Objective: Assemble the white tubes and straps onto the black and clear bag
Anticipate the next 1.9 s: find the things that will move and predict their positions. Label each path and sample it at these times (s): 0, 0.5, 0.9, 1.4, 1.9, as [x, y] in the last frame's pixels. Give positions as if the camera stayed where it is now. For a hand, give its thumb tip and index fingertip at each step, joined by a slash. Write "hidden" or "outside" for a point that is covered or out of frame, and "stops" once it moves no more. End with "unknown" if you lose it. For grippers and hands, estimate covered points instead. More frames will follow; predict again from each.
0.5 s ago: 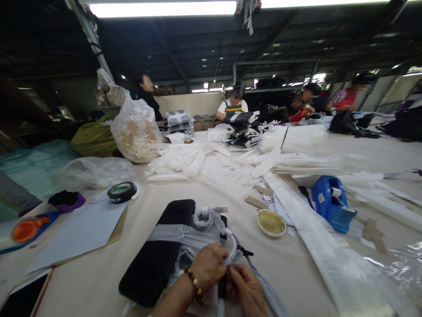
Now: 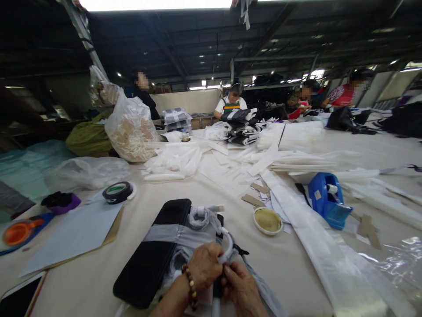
left hand: [218, 265]/[223, 260] [217, 264]/[222, 261] [218, 264]/[222, 267] [217, 264]/[222, 266] [220, 270]/[224, 271]
right hand: [224, 265]/[222, 264] [224, 265]/[223, 270] [225, 266]/[228, 276] [226, 266]/[228, 274] [227, 267]/[230, 271]

